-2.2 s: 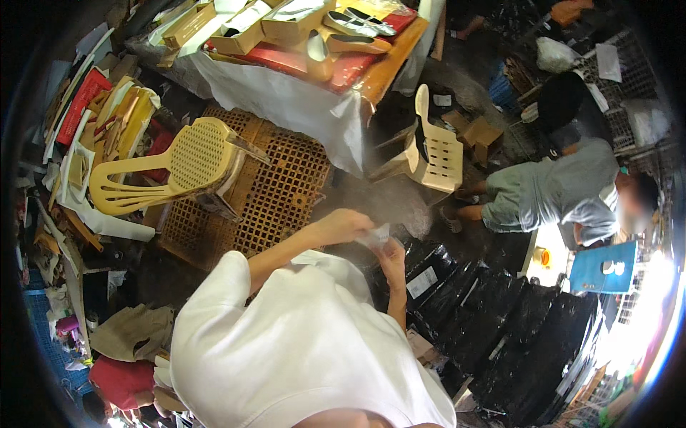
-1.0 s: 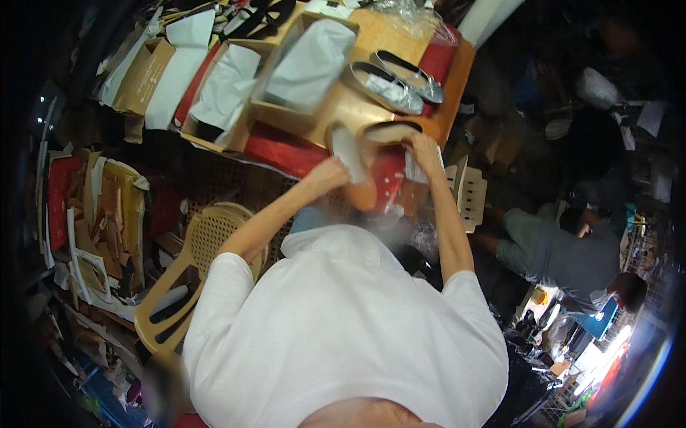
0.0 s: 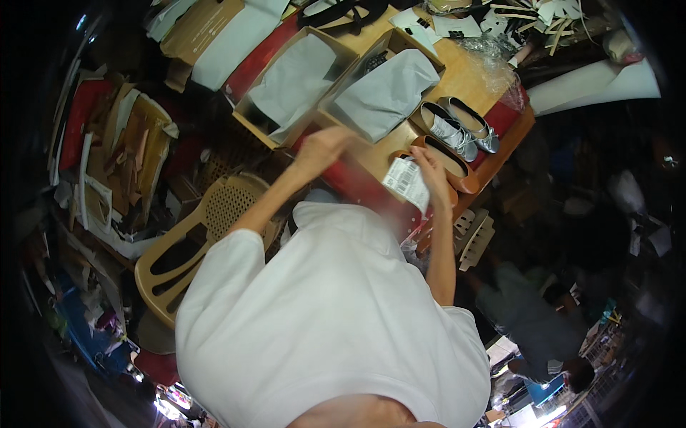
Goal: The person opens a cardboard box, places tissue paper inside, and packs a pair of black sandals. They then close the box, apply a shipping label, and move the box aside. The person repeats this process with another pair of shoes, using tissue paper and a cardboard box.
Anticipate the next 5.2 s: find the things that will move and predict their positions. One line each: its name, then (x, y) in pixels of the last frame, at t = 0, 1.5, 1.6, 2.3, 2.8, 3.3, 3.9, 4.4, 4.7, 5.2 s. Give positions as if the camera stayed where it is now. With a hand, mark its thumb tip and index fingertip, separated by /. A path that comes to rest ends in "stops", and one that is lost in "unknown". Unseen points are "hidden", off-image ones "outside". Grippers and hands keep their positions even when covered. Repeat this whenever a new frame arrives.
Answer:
white shipping label: (406, 182) (390, 144) (390, 152) (373, 160) (359, 172) (410, 148) (369, 82) (373, 69) (382, 74) (383, 80)
cardboard shoebox with black shoes and tissue: (293, 86) (299, 91) (299, 92) (283, 58) (389, 79) stops
left hand: (350, 144)/(355, 135) (282, 87)/(279, 72) (280, 90)/(280, 78) (255, 59)/(258, 54) (380, 47)/(389, 39) (398, 41)/(412, 23) (361, 52)/(376, 39) (359, 42)/(364, 33) (364, 59)/(370, 52) (376, 59)/(385, 57)
right hand: (416, 148)/(410, 147) (410, 121)/(411, 129) (406, 126)/(409, 130) (393, 135)/(402, 133) (383, 145)/(393, 147) (441, 128)/(449, 123) (368, 53)/(376, 50) (371, 87)/(381, 82) (360, 75)/(371, 70) (383, 166)/(389, 164)

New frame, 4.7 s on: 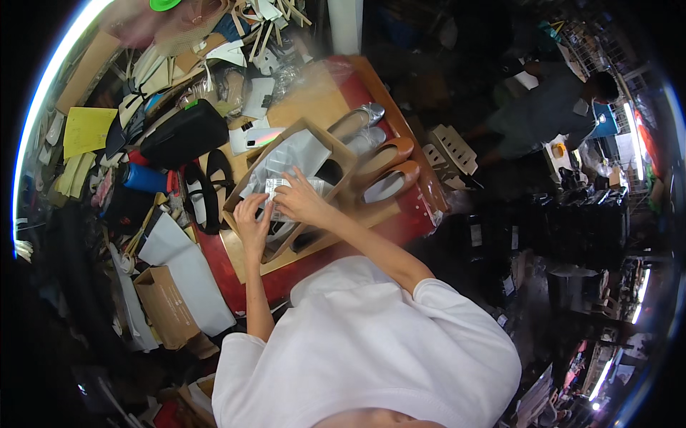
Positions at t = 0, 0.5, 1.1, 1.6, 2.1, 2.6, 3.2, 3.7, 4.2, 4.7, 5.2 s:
small beige plastic chair: (450, 155) (450, 155) (450, 155) (451, 154) (467, 167) (464, 181) (470, 155) stops
left hand: (269, 202)/(264, 194) (275, 197)/(275, 187) (413, 226)/(413, 211) (408, 214)/(404, 196) (417, 223)/(398, 199) (417, 225)/(397, 200) (416, 222)/(398, 199) (435, 195)/(420, 193) (432, 73)/(424, 60) (434, 83)/(430, 75) (432, 86)/(438, 84)
right hand: (280, 209)/(278, 198) (364, 223)/(365, 218) (462, 182)/(455, 185) (464, 179)/(459, 179) (499, 198)/(499, 199) (504, 217)/(503, 219) (449, 121)/(445, 116) (425, 123)/(420, 123) (456, 71)/(454, 69) (462, 84)/(461, 83) (449, 130)/(447, 129)

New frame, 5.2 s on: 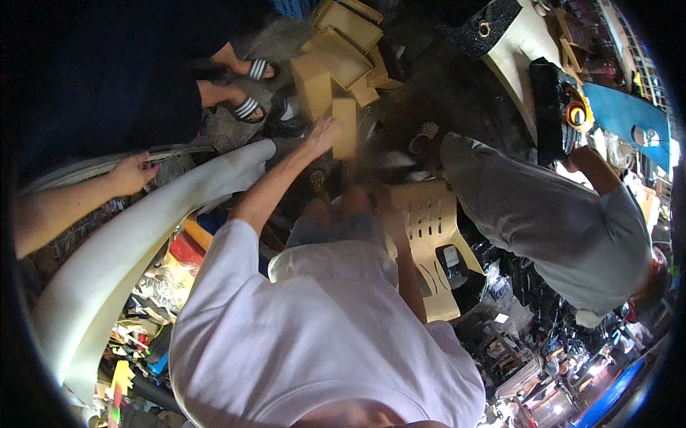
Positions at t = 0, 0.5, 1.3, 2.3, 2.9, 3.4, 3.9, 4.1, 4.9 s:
large plain cardboard lid: (349, 26) (349, 26) (357, 25) (400, 358) (329, 390) (313, 387) (324, 399) (322, 399) (272, 401)
KENDRA cardboard lid: hidden hidden (364, 34) (400, 332) (355, 392) (337, 398) (346, 410) (342, 410) (310, 408)
small plain cardboard lid: (336, 57) (337, 51) (342, 61) (364, 333) (343, 402) (346, 401) (358, 405) (355, 411) outside
left hand: (331, 138)/(342, 123) (349, 67)/(358, 59) (356, 63)/(359, 60) (382, 343)/(377, 360) (326, 415)/(318, 414) (329, 408)/(321, 409) (339, 409)/(328, 408) (338, 413)/(326, 413) outside
right hand: (373, 214)/(373, 206) (387, 92)/(396, 82) (382, 40)/(390, 32) (332, 359)/(339, 375) (294, 390)/(287, 388) (314, 387)/(298, 382) (333, 396)/(314, 391) (329, 394)/(314, 389) (324, 409)/(309, 403)

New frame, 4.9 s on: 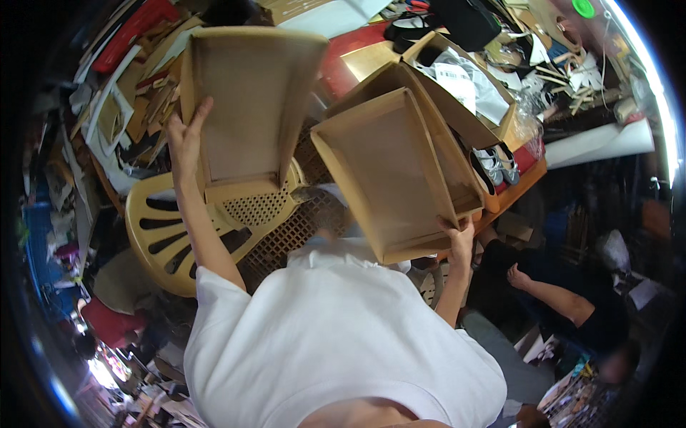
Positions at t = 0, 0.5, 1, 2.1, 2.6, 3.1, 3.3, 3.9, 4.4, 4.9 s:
white shipping label: (454, 83) (454, 83) (454, 83) (463, 148) (436, 157) (447, 165) (451, 156) (493, 146) (499, 145) (493, 157)
cardboard shoebox with black shoes and tissue: (461, 88) (461, 88) (461, 88) (461, 88) (461, 88) (461, 88) (461, 88) (442, 104) (442, 106) (437, 112)
large plain cardboard lid: (439, 134) (490, 93) (399, 12) (383, 2) (467, 75) (464, 90) (461, 91) (460, 93) (457, 96) (451, 101)
KENDRA cardboard lid: (384, 177) (416, 99) (366, 34) (370, 28) stops
small plain cardboard lid: (247, 110) (301, 34) hidden hidden (329, 16) stops
left hand: (210, 101)/(199, 101) (289, 0)/(277, 2) outside outside (456, 95)/(477, 87) (481, 74)/(477, 70) (480, 67)/(467, 64) (480, 66)/(467, 62) (504, 91)/(488, 88) (492, 95)/(488, 89)
right hand: (439, 222)/(452, 203) (446, 142)/(449, 135) (392, 40)/(405, 53) (497, 132)/(484, 122) (486, 133)/(471, 131) (486, 143)/(475, 144) (486, 136)/(474, 139) (509, 120)/(512, 137) (514, 118)/(512, 124) (505, 130)/(504, 136)

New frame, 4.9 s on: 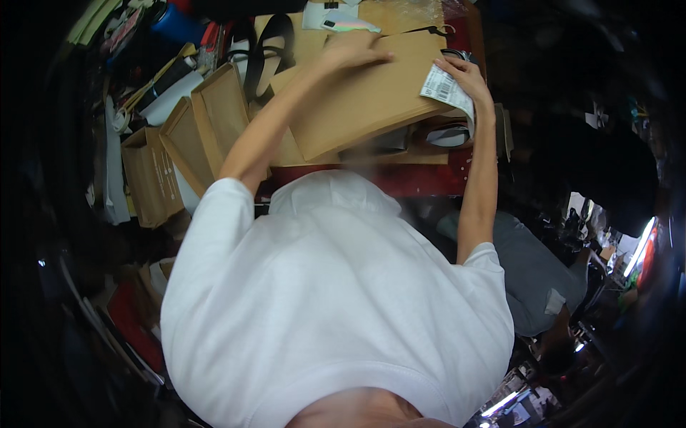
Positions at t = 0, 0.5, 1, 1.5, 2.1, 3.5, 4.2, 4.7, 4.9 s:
white shipping label: (448, 91) (457, 89) (454, 95) (456, 120) (423, 124) (426, 135) (321, 130) (337, 110) (331, 112)
cardboard shoebox with black shoes and tissue: (373, 123) (369, 122) (368, 119) (359, 125) (301, 173) (297, 151) (290, 156) stops
large plain cardboard lid: (367, 94) (351, 91) (353, 88) (350, 91) (294, 165) (291, 147) (286, 152) stops
left hand: (392, 51)/(375, 36) (305, 162)/(291, 131) (300, 124)/(293, 115) (288, 132)/(297, 118) (260, 253)/(266, 229) (318, 209)/(316, 204) (256, 124)/(246, 119) (262, 124)/(248, 122) (261, 125)/(254, 122)
right hand: (436, 62)/(437, 59) (440, 63)/(438, 59) (437, 71)/(439, 62) (456, 87)/(449, 86) (399, 106)/(397, 101) (411, 113)/(406, 102) (310, 94)/(321, 79) (310, 90)/(321, 75) (308, 87)/(321, 72)

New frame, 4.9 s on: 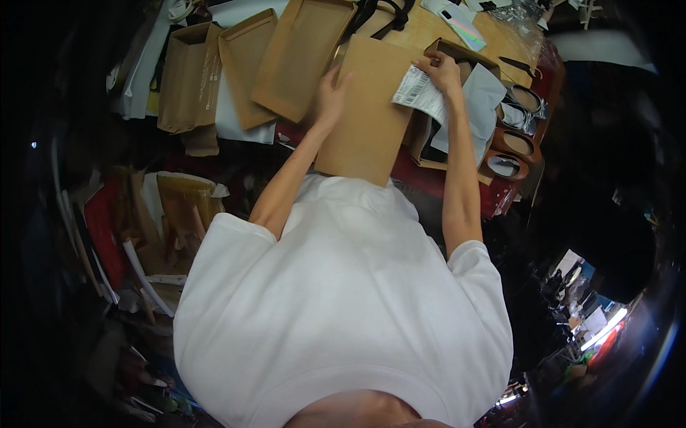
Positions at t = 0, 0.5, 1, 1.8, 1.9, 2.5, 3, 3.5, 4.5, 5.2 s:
white shipping label: (420, 95) (401, 105) (401, 106) (454, 182) (461, 185) (469, 161) (510, 184) (485, 118) (482, 125) (439, 199)
KENDRA cardboard lid: (301, 58) (301, 58) (301, 58) (295, 50) (298, 47) (292, 44) (470, 135) (455, 105) (449, 111) (454, 130)
left hand: (351, 74)/(339, 67) (344, 71)/(339, 64) (355, 70)/(340, 59) (327, 41)/(310, 27) (320, 43)/(311, 44) (299, 31)/(284, 12) (459, 107)/(456, 97) (444, 76)/(427, 71) (432, 84)/(433, 66) (486, 114)/(488, 102)
right hand: (412, 62)/(426, 55) (406, 75)/(436, 70) (400, 75)/(429, 65) (478, 158)/(468, 153) (487, 154)/(477, 151) (478, 132)/(481, 132) (520, 144)/(505, 130) (489, 93)/(488, 96) (492, 99)/(493, 101) (469, 186)/(476, 187)

